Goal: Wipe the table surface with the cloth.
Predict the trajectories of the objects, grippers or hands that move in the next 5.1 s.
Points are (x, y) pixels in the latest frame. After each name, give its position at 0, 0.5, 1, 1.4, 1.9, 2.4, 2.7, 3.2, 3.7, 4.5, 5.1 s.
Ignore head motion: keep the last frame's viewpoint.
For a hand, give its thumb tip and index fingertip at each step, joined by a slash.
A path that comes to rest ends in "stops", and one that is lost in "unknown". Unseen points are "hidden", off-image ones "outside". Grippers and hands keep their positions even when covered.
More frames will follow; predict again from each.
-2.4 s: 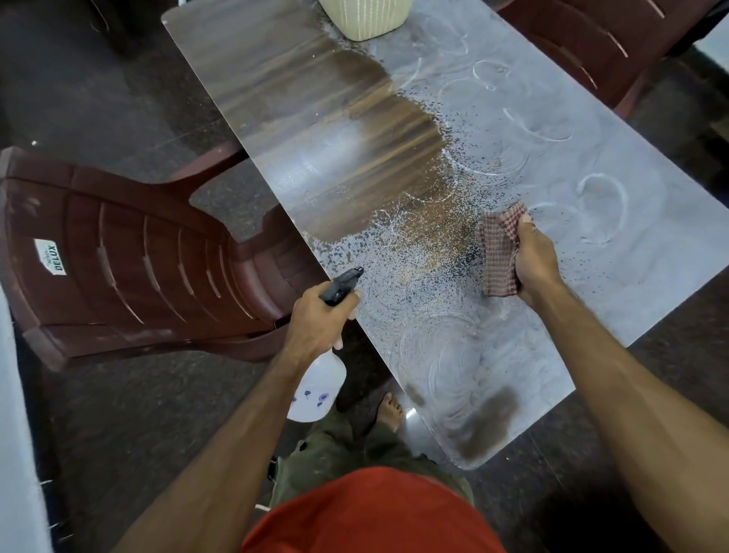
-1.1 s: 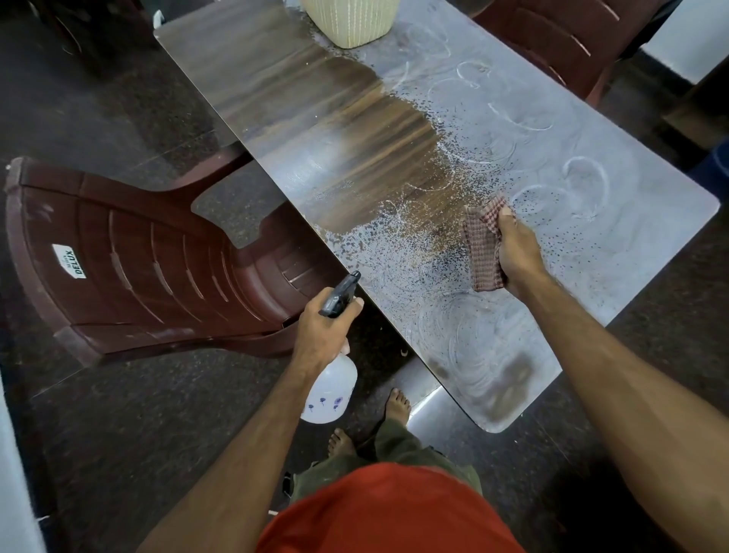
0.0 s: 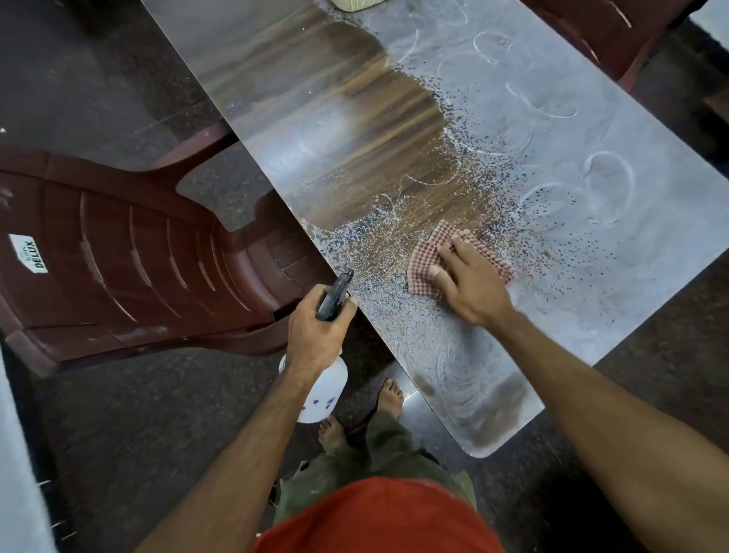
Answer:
white spray bottle with black nozzle: (327, 371) (351, 318) (350, 287) (348, 273) (344, 275) (321, 301) (302, 311) (293, 326) (289, 350) (313, 378) (335, 378)
red and white checkered cloth: (453, 259) (461, 207) (483, 180) (456, 193) (413, 186) (386, 182) (400, 214) (334, 225) (354, 247) (429, 299) (435, 321)
left hand: (352, 298)/(343, 310) (370, 248)/(362, 259) (370, 220)/(361, 229) (366, 203)/(360, 212) (358, 205)/(352, 215) (327, 231)/(321, 240) (304, 239)/(302, 253) (297, 253)/(295, 259) (295, 271)/(294, 280) (334, 299)/(324, 310) (358, 301)/(349, 310)
right hand: (433, 266)/(438, 252) (440, 210)/(455, 185) (460, 179)/(477, 158) (434, 210)/(442, 180) (388, 205)/(395, 175) (360, 202)/(368, 170) (380, 239)/(378, 207) (314, 260)/(300, 234) (333, 273)/(331, 240) (409, 322)/(408, 287) (411, 345)/(409, 309)

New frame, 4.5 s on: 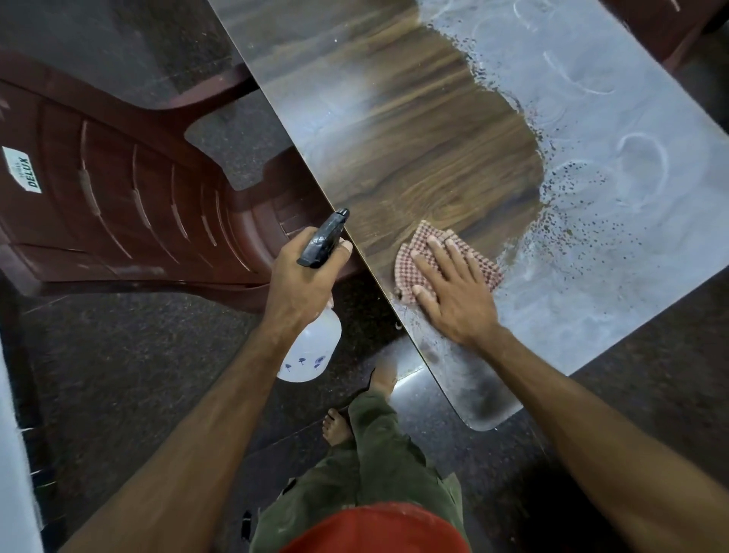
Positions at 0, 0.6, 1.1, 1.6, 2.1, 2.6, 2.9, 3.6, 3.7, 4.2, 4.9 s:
white spray bottle with black nozzle: (317, 326) (340, 328) (349, 340) (348, 350) (359, 361) (386, 370) (455, 369) (510, 425) (513, 433) (520, 475) (475, 546)
red and white checkered cloth: (442, 265) (446, 288) (443, 265) (493, 252) (540, 284) (549, 287) (594, 238) (607, 223) (606, 222) (604, 224) (594, 263)
left hand: (346, 244)/(334, 256) (372, 249)/(361, 258) (386, 259)/(377, 268) (388, 270)/(376, 278) (412, 285)/(398, 290) (442, 291)/(423, 296) (506, 285)/(477, 300) (541, 331)/(517, 342) (544, 345)/(521, 359) (552, 391)/(548, 404) (498, 444)/(474, 445)
right hand: (419, 286)/(420, 252) (419, 310)/(420, 275) (408, 284)/(418, 249) (457, 256)/(476, 227) (506, 285)/(524, 256) (518, 292)/(531, 260) (565, 243)/(579, 214) (580, 229)/(586, 200) (579, 229)/(586, 200) (577, 231)/(586, 202) (565, 276)/(571, 242)

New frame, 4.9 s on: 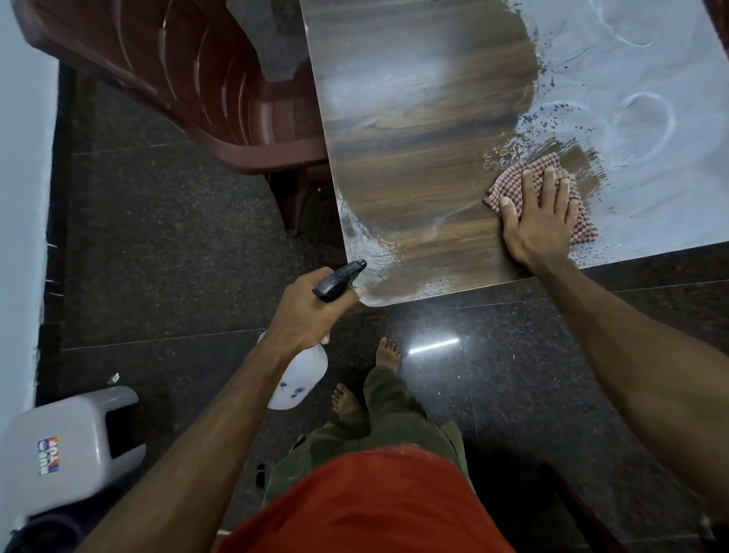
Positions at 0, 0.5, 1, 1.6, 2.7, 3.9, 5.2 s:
white spray bottle with black nozzle: (305, 359) (296, 356) (282, 313) (280, 296) (333, 279) (488, 175) (549, 219)
red and white checkered cloth: (541, 200) (472, 227) (425, 215) (406, 255) (489, 255) (534, 179) (595, 187)
left hand: (358, 290)/(344, 294) (332, 280)/(323, 287) (303, 231)/(306, 231) (299, 212)/(301, 214) (375, 197)/(373, 205) (532, 96)/(517, 107) (644, 171)/(616, 182)
right hand: (506, 202)/(530, 177) (435, 237)/(454, 204) (393, 234)/(403, 199) (383, 281)/(382, 245) (456, 269)/(471, 236) (502, 199)/(507, 167) (548, 191)/(560, 168)

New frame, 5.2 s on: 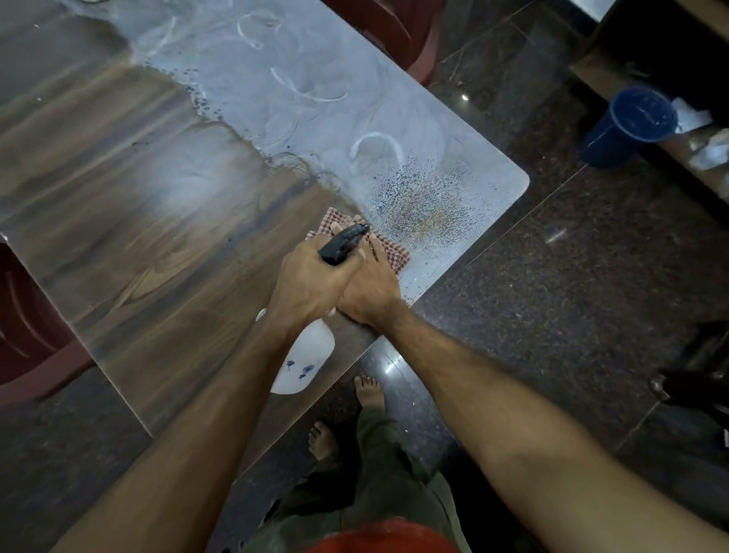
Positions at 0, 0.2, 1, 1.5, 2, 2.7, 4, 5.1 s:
white spray bottle with black nozzle: (310, 335) (301, 309) (325, 247) (338, 239) (287, 276) (288, 278) (299, 233) (332, 182)
red and white checkered cloth: (364, 243) (366, 250) (370, 248) (377, 248) (392, 239) (377, 246) (420, 226) (392, 113)
left hand: (360, 249)/(349, 266) (343, 223)/(335, 237) (378, 167)/(366, 172) (399, 159)/(389, 163) (319, 191)/(317, 180) (314, 188)/(312, 183) (327, 141)/(330, 151) (329, 102)/(329, 108)
right hand: (325, 274)/(331, 238) (322, 276)/(329, 242) (327, 279)/(331, 250) (332, 277)/(338, 247) (362, 264)/(373, 231) (350, 273)/(355, 235) (392, 247)/(399, 217) (369, 135)/(369, 105)

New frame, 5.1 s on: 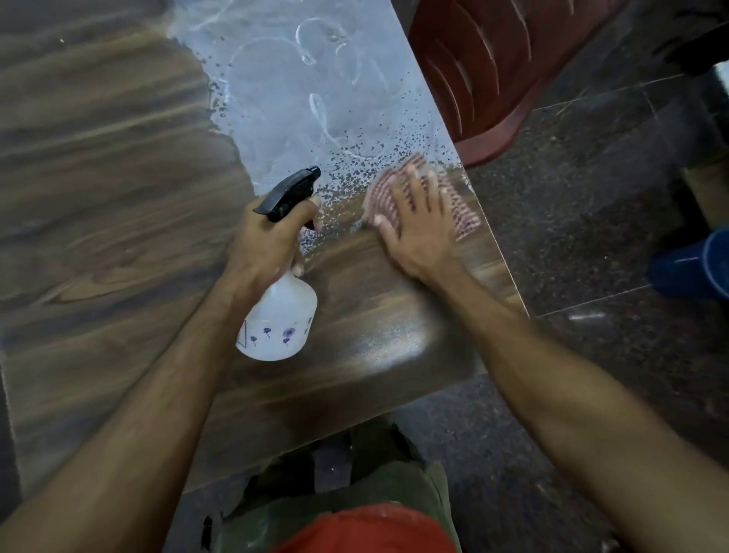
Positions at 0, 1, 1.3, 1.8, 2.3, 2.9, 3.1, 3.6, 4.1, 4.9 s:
white spray bottle with black nozzle: (284, 290) (227, 303) (210, 313) (174, 306) (155, 277) (166, 256) (187, 254) (276, 220) (318, 188) (281, 201)
red and white checkered cloth: (418, 202) (339, 276) (350, 184) (274, 201) (273, 223) (385, 168) (338, 148) (397, 135) (369, 168) (368, 170)
left hand: (316, 198)/(320, 200) (229, 202)/(235, 209) (202, 207)/(212, 214) (165, 201)/(178, 211) (149, 171)/(167, 182) (177, 157)/(190, 166) (202, 156)/(212, 163) (291, 119)/(293, 127) (347, 83)/(340, 120) (273, 101)/(282, 129)
right hand: (379, 217)/(398, 180) (319, 318)/(304, 276) (324, 212)/(323, 175) (247, 231)/(245, 191) (244, 256)/(243, 215) (351, 181)/(369, 148) (302, 165)/(316, 128) (367, 151)/(374, 117) (347, 199)/(342, 166) (346, 199)/(342, 165)

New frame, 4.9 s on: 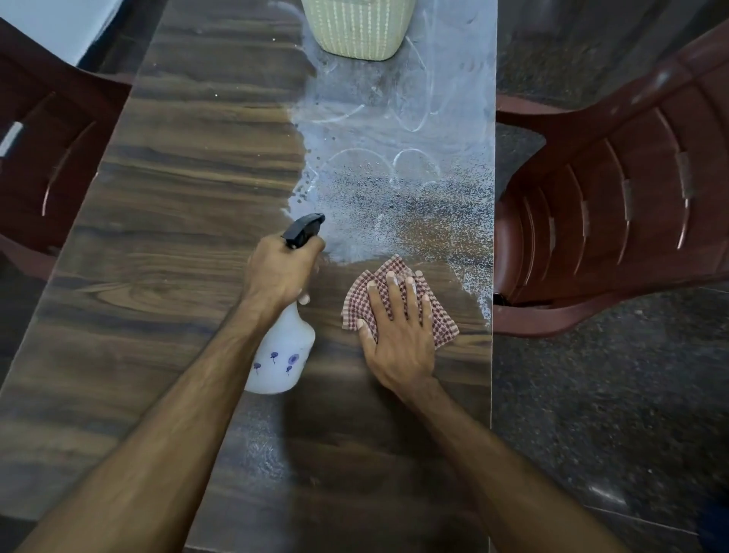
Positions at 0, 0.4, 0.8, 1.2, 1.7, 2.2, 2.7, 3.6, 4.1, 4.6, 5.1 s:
white spray bottle with black nozzle: (286, 325) (261, 335) (249, 305) (262, 264) (239, 243) (223, 236) (245, 234) (355, 253) (354, 243) (332, 222) (314, 216)
red and white checkered cloth: (398, 304) (397, 305) (398, 304) (408, 288) (332, 268) (360, 233) (333, 241) (462, 194) (472, 164) (462, 178) (403, 205)
left hand: (322, 238)/(320, 261) (285, 246)/(286, 261) (276, 216)/(275, 228) (293, 181)/(294, 202) (261, 160)/(266, 169) (244, 156)/(247, 163) (266, 156)/(271, 170) (379, 172)/(379, 182) (369, 161)/(369, 175) (345, 142)/(347, 157) (319, 137)/(324, 153)
right hand: (364, 323)/(377, 288) (362, 322)/(377, 287) (364, 322)/(378, 288) (375, 305)/(389, 269) (297, 294)/(309, 256) (330, 257)/(340, 225) (302, 266)/(309, 231) (435, 207)/(445, 178) (446, 174)/(458, 147) (435, 193)/(443, 163) (379, 233)/(377, 201)

